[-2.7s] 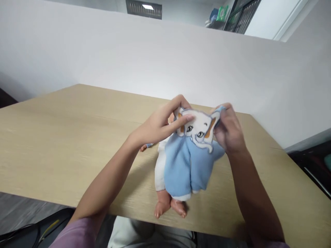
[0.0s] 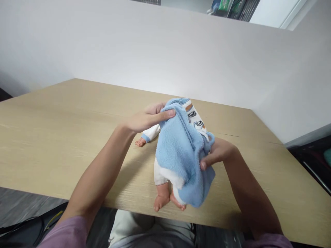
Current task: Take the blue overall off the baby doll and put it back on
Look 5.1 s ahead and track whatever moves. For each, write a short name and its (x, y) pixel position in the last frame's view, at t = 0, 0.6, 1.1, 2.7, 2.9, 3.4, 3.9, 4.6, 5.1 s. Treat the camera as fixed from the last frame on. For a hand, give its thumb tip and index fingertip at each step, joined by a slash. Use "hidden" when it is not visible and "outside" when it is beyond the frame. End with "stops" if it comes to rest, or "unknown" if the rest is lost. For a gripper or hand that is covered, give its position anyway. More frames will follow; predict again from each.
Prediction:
blue overall with elephant bib: (185, 150) (189, 148) (192, 140) (175, 174) (175, 163) (172, 181) (170, 179) (170, 165) (173, 160)
left hand: (179, 115)/(177, 122) (184, 126)/(178, 129) (180, 139)/(169, 137) (164, 175)/(162, 171) (164, 166)/(161, 163) (158, 183)/(157, 179) (156, 181)/(154, 180) (155, 168)/(152, 159) (160, 158)/(160, 154)
right hand: (199, 170)/(182, 147) (198, 175)/(179, 151) (198, 144)/(183, 131) (175, 176)/(175, 174) (176, 164)/(177, 164) (171, 178)/(169, 175) (169, 178)/(167, 170) (172, 167)/(170, 165) (172, 167)/(168, 153)

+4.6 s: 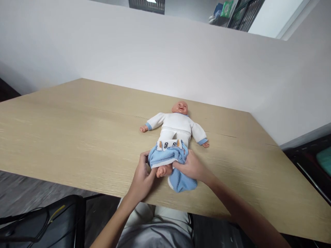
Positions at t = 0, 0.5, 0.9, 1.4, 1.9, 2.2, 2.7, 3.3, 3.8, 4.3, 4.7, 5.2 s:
blue overall with elephant bib: (171, 159) (174, 156) (177, 162) (178, 165) (180, 167) (179, 167) (180, 166) (183, 168) (182, 166) (183, 159) (183, 161) (181, 158)
left hand: (158, 161)/(155, 154) (162, 153)/(162, 150) (165, 160)/(164, 152) (162, 153)/(160, 148) (187, 160)/(183, 152) (186, 159)/(187, 149) (186, 152)/(182, 150) (182, 161)/(189, 158) (185, 159)/(191, 158) (185, 158)/(187, 157) (184, 159)/(190, 158) (186, 156)/(186, 158)
right hand: (173, 161)/(171, 159) (173, 162)/(169, 149) (179, 170)/(175, 146) (187, 160)/(183, 156) (190, 157)/(190, 153) (189, 169)/(183, 164) (192, 175)/(185, 170) (196, 173)/(190, 169) (198, 174)/(188, 172) unknown

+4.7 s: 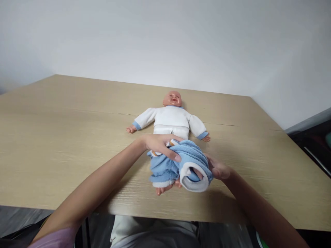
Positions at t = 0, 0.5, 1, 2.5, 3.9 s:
blue overall with elephant bib: (179, 165) (177, 162) (176, 158) (183, 178) (177, 162)
left hand: (181, 164)/(189, 160) (183, 162)/(183, 161) (184, 164)/(194, 155) (182, 185)/(185, 159) (175, 163)/(174, 156)
right hand: (214, 174)/(201, 176) (199, 160)/(190, 164) (194, 159)/(185, 146) (194, 186)/(193, 173) (191, 166)/(192, 159)

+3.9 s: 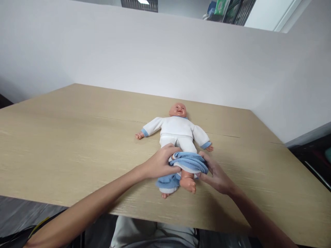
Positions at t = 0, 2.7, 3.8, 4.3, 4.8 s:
blue overall with elephant bib: (182, 167) (176, 156) (173, 158) (174, 156) (176, 154)
right hand: (195, 172)/(195, 165) (191, 136)/(192, 142) (190, 137)/(191, 142) (192, 139)/(192, 147) (193, 135)/(190, 133)

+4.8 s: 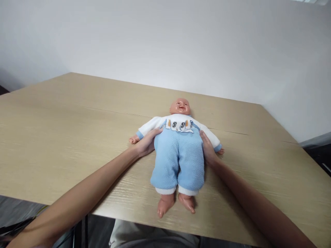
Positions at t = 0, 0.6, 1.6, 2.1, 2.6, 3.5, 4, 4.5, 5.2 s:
blue overall with elephant bib: (179, 152) (178, 159) (181, 156) (179, 153) (177, 151) (178, 148) stops
left hand: (165, 130)/(168, 131) (157, 146)/(162, 140) (162, 145)/(161, 141) (162, 139)/(168, 136) (159, 134)/(158, 136) (167, 125)/(164, 128) (165, 124)/(166, 125) (165, 128)/(163, 131) (164, 125)/(164, 128)
right hand: (199, 132)/(195, 129) (199, 149)/(192, 143) (196, 139)/(189, 145) unknown

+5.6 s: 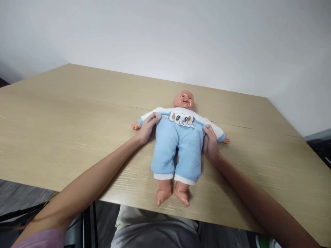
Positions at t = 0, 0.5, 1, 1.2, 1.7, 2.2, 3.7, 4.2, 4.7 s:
blue overall with elephant bib: (179, 143) (179, 143) (175, 145) stops
left hand: (163, 116)/(160, 121) (162, 115)/(159, 115) (158, 117)/(156, 118) (158, 119)/(156, 119) (159, 123)/(157, 121) (152, 117)/(152, 118) (165, 103)/(164, 109) unknown
right hand: (203, 126)/(204, 129) (203, 120)/(204, 127) (154, 107)/(156, 105) (148, 111)/(149, 110) (165, 105)/(161, 97) (163, 110)/(159, 109) (176, 109)/(178, 109) (178, 108)/(179, 110) (180, 107)/(180, 110)

